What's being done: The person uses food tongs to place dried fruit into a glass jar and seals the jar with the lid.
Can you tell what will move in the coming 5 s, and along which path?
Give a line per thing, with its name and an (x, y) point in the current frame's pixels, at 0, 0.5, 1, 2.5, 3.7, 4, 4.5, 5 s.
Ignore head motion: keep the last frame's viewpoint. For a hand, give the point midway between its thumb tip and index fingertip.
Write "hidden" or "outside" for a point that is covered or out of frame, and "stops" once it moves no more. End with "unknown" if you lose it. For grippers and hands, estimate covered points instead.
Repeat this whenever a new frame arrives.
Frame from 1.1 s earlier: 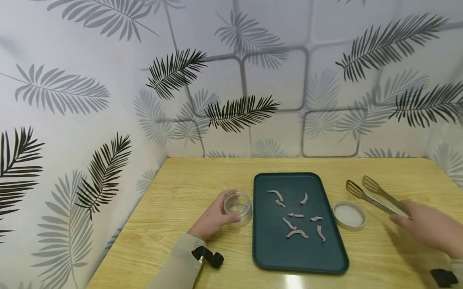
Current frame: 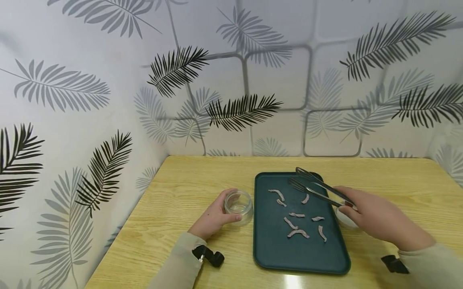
metal food tongs: (325, 192) (306, 197) (303, 198) (283, 194) (282, 196) (292, 195) (306, 204) (311, 212)
long bent dried fruit strip: (279, 192) (279, 192) (279, 192) (255, 191) hidden hidden hidden hidden
right hand: (328, 195) (309, 196) (304, 199) (290, 196) (289, 198) (300, 198) (311, 205) (313, 210)

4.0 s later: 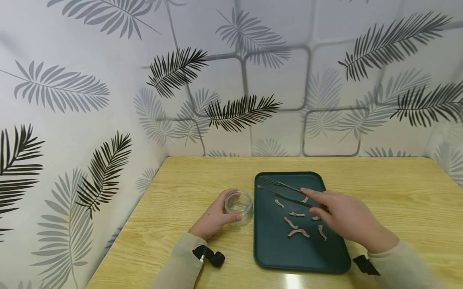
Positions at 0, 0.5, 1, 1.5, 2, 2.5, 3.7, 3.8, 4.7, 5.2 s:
metal food tongs: (292, 194) (306, 203) (311, 211) (309, 211) (305, 204) (290, 200) (279, 201) (282, 199) (332, 202) (336, 202)
short dried fruit strip: (279, 203) (279, 203) (279, 203) (279, 203) (274, 196) (258, 191) hidden hidden hidden hidden
right hand: (300, 197) (311, 204) (313, 210) (313, 210) (310, 204) (296, 201) (284, 201) (288, 200) (332, 201) (336, 200)

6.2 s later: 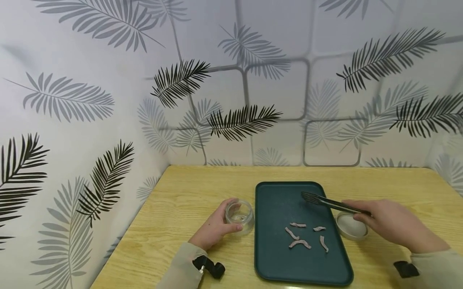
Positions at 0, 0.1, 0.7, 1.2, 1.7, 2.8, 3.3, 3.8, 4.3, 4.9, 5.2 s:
metal food tongs: (339, 206) (338, 205) (323, 202) (299, 202) (278, 209) (304, 217) (327, 225) (330, 227) (323, 224) (308, 215) (296, 209)
curved dried fruit strip: (307, 200) (306, 200) (289, 198) (264, 200) (244, 206) hidden hidden hidden hidden hidden hidden
straight dried fruit strip: (298, 225) (298, 225) (298, 225) (298, 225) (298, 225) (298, 225) (298, 225) (298, 225) (293, 220) (277, 210) (265, 204)
right hand: (338, 206) (339, 205) (327, 202) (304, 204) (287, 209) (310, 216) (329, 223) (334, 226) (329, 221) (314, 213) (303, 209)

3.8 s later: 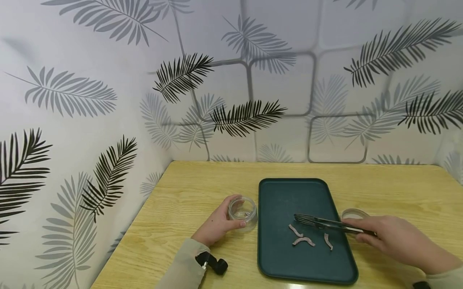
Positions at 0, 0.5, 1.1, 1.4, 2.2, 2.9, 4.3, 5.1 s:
metal food tongs: (334, 225) (327, 222) (313, 213) (300, 207) (276, 206) (283, 206) (348, 225) (353, 226)
straight dried fruit strip: (302, 222) (297, 218) (281, 208) (269, 202) (244, 202) hidden hidden hidden
right hand: (339, 224) (333, 220) (319, 211) (308, 207) (282, 204) (291, 206) (353, 221) (359, 227)

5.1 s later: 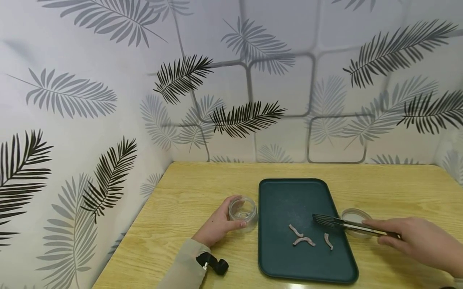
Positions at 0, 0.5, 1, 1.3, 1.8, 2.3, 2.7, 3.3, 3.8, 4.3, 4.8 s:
metal food tongs: (353, 226) (347, 222) (333, 215) (319, 211) (291, 206) (274, 205) (275, 205) (294, 209) (315, 217) (326, 228) (325, 229)
small dried fruit strip: (322, 222) (317, 218) (303, 210) (288, 208) (258, 204) (243, 203) hidden hidden hidden hidden hidden
right hand: (359, 227) (353, 223) (339, 215) (326, 211) (298, 205) (281, 203) (281, 204) (301, 208) (322, 216) (331, 225) (331, 226)

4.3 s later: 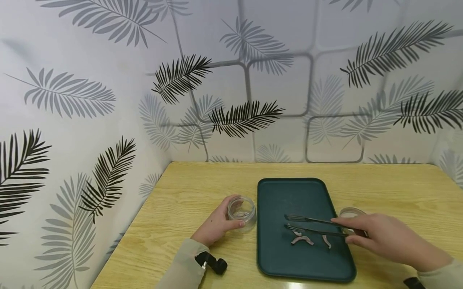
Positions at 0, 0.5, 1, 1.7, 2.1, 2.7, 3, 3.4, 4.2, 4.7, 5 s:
metal food tongs: (324, 227) (323, 227) (319, 224) (297, 213) (282, 209) (277, 206) (279, 206) (288, 209) (320, 226) (330, 237) (330, 237)
slender dried fruit strip: (295, 232) (294, 228) (290, 221) (268, 211) (252, 207) (246, 204) (243, 213) hidden hidden hidden hidden
right hand: (329, 223) (329, 225) (326, 220) (304, 211) (291, 207) (283, 205) (286, 205) (295, 208) (327, 222) (336, 233) (336, 234)

